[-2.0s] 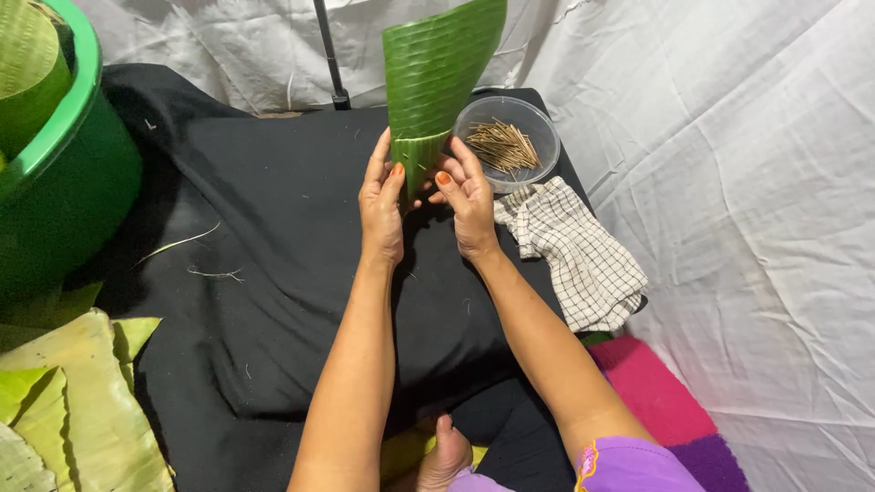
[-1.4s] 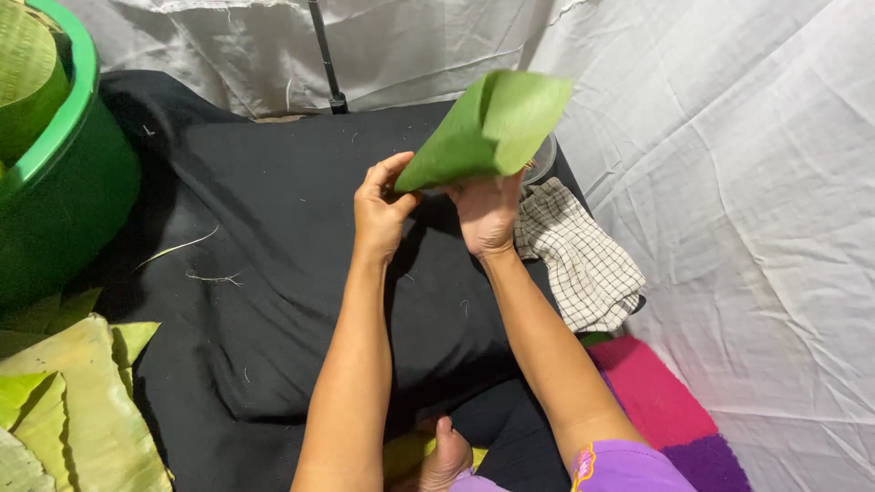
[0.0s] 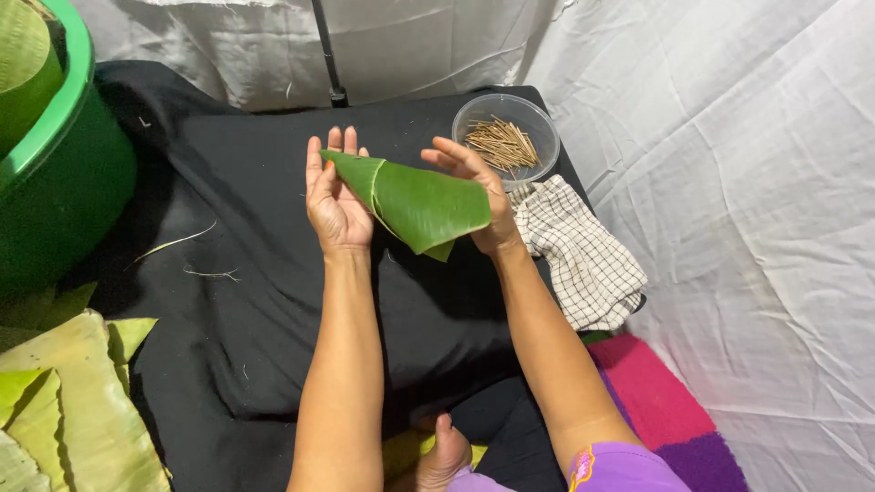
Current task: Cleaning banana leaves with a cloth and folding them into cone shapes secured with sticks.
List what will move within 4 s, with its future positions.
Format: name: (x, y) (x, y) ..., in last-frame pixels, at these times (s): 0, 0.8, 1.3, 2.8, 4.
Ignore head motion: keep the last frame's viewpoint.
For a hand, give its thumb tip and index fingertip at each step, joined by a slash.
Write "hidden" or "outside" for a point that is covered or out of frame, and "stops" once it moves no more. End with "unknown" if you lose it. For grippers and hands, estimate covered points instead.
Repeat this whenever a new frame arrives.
green banana leaf cone: (413, 201) (418, 197) (400, 203) (376, 207) (392, 200)
left hand: (332, 163)/(312, 139) (345, 159)/(339, 150) (312, 165)/(320, 147) (313, 176)/(312, 170) (323, 166)/(324, 158)
right hand: (456, 183)/(439, 141) (442, 181)/(439, 138) (419, 200)/(416, 169) (452, 225)/(407, 153) (436, 188)/(427, 147)

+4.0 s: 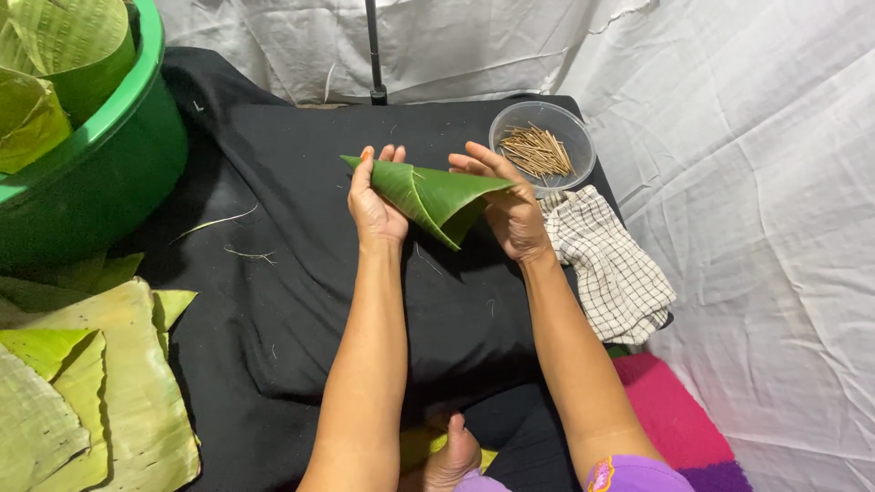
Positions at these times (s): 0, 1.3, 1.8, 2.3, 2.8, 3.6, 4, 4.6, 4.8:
green banana leaf cone: (431, 194) (446, 204) (459, 202) (453, 227) (435, 259) (465, 194) (420, 233) (445, 222) (431, 214)
left hand: (366, 157)/(366, 149) (359, 158)/(367, 135) (369, 159)/(372, 137) (350, 184)/(351, 157) (320, 219)/(318, 188) (374, 245)/(375, 213) (296, 220)/(310, 216) (373, 256)/(372, 225) (353, 244)/(357, 215)
right hand: (479, 185)/(472, 144) (470, 189)/(466, 166) (475, 195)/(479, 161) (478, 211)/(473, 178) (501, 243)/(480, 217) (604, 195)/(528, 177) (479, 234)/(487, 172) (480, 192)/(478, 130) (484, 188)/(503, 124)

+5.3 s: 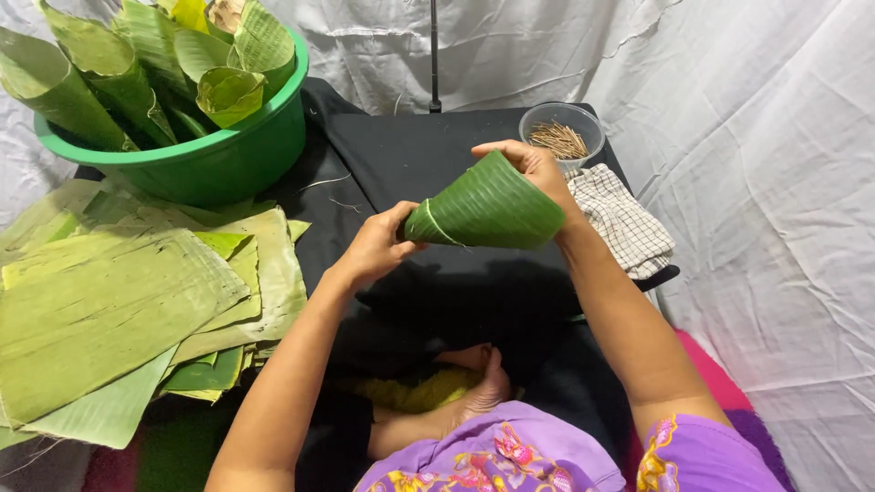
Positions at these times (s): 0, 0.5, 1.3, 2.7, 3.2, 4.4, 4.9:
green banana leaf cone: (481, 208) (457, 202) (435, 228) (468, 187) (474, 176) (426, 223) (464, 189)
left hand: (423, 251)/(426, 215) (422, 222)/(416, 200) (390, 204)/(389, 195) (399, 216)/(403, 183) (393, 189)/(393, 170) (435, 209)/(436, 186) (443, 254)/(438, 206)
right hand: (486, 176)/(475, 152) (484, 201)/(475, 153) (478, 253)/(473, 188) (510, 180)/(518, 150) (528, 155)/(536, 138) (465, 193)/(453, 173) (492, 164)/(483, 147)

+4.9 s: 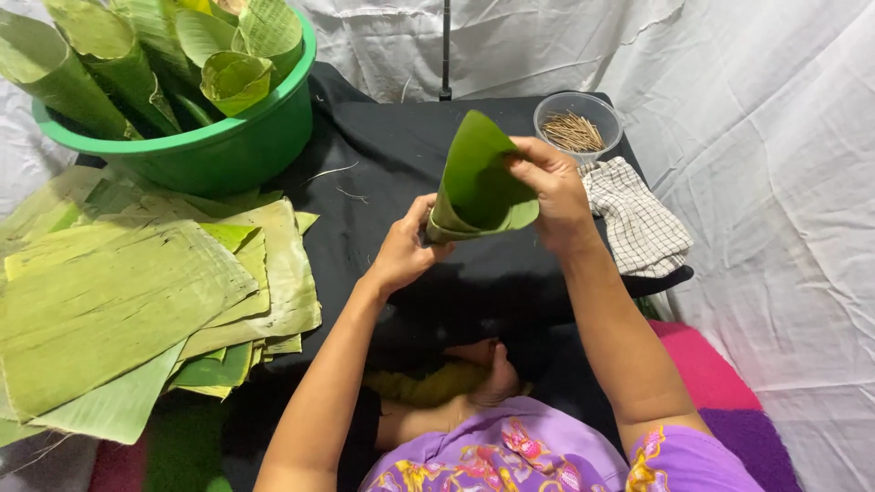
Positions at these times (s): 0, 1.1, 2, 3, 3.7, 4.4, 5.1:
green banana leaf cone: (479, 184) (423, 298) (478, 184) (233, 60) (141, 44) (160, 56) (153, 63)
left hand: (456, 251)/(450, 201) (411, 235)/(393, 205) (421, 237)/(410, 195) (259, 172)/(169, 74) (156, 110)/(120, 62) (174, 92)/(167, 73) (157, 94)/(99, 21)
right hand: (510, 160)/(500, 141) (454, 271)/(419, 189) (538, 181)/(517, 153) (273, 64)/(258, 30) (184, 34)/(176, 18) (213, 47)/(225, 56) (220, 32)/(200, 21)

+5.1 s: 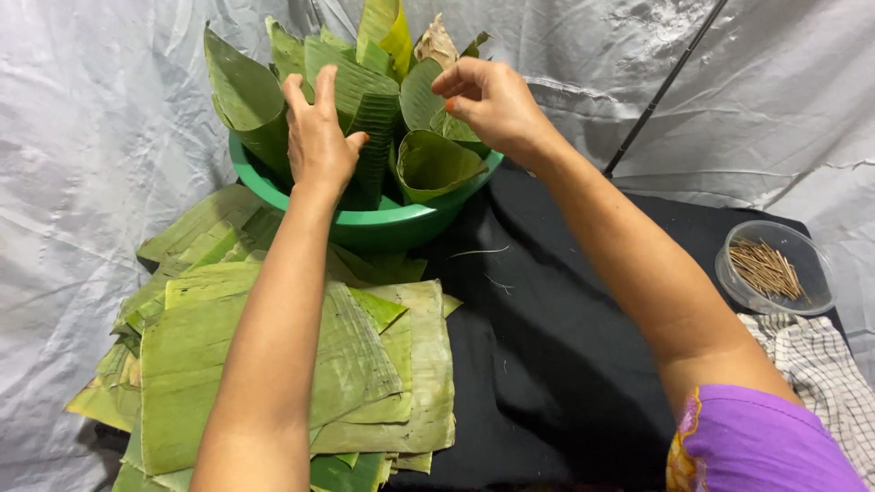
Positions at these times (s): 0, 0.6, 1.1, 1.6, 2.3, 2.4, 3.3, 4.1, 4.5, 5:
green banana leaf cone: (362, 112) (367, 137) stops
rectangular banana leaf piece with dark streaks: (226, 372) (226, 372) (226, 372) (226, 372) (317, 398) (328, 402) (410, 413) (653, 346) (663, 334) (672, 349)
white checkered cloth: (820, 376) (820, 376) (820, 376) (820, 376) (820, 376) (820, 376) (820, 376) (820, 376) (820, 376) (819, 348)
left hand: (354, 141)/(333, 69) (334, 181)/(330, 168) (234, 296)/(229, 282) (211, 406)/(161, 377) (228, 423)/(189, 389) (235, 429)/(230, 391) (315, 440)/(313, 401) (528, 347)/(543, 309) (551, 339)/(556, 301) (550, 348)/(554, 312)
right hand: (452, 106)/(436, 92) (418, 202)/(405, 185) (335, 348)/(323, 312) (347, 395)/(337, 359) (431, 384)/(420, 365) (439, 386)/(429, 365) (515, 391)/(507, 357) (699, 390)/(706, 356) (728, 385)/(726, 359) (805, 376)/(810, 346)

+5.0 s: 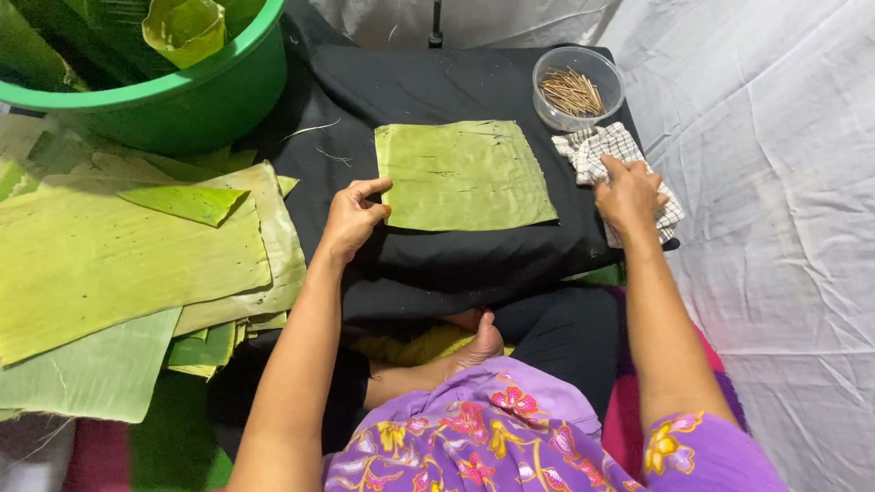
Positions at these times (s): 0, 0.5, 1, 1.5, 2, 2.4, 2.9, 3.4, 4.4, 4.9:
rectangular banana leaf piece with dark streaks: (463, 175) (487, 171) (449, 186) (448, 185) (418, 213) (454, 188) (485, 63) (424, 183) (424, 180) (423, 191)
white checkered cloth: (612, 161) (421, 172) (505, 151) (510, 159) (439, 164) (550, 185) (557, 182) (448, 151) (446, 129) (436, 141)
left hand: (387, 213)/(387, 181) (383, 221)/(387, 202) (382, 220)/(388, 209) (380, 220)/(388, 208) (380, 216)/(380, 195) (390, 209)/(382, 200) (453, 133)/(464, 124) (434, 270)/(440, 235) (429, 269)/(441, 229) (427, 271)/(442, 233)
right hand: (601, 185)/(602, 159) (436, 183)/(420, 157) (498, 160)/(489, 135) (504, 170)/(495, 149) (437, 188)/(419, 161) (544, 168)/(535, 137) (556, 175)/(555, 148) (466, 178)/(462, 162) (428, 148)/(417, 130) (423, 166)/(406, 151)

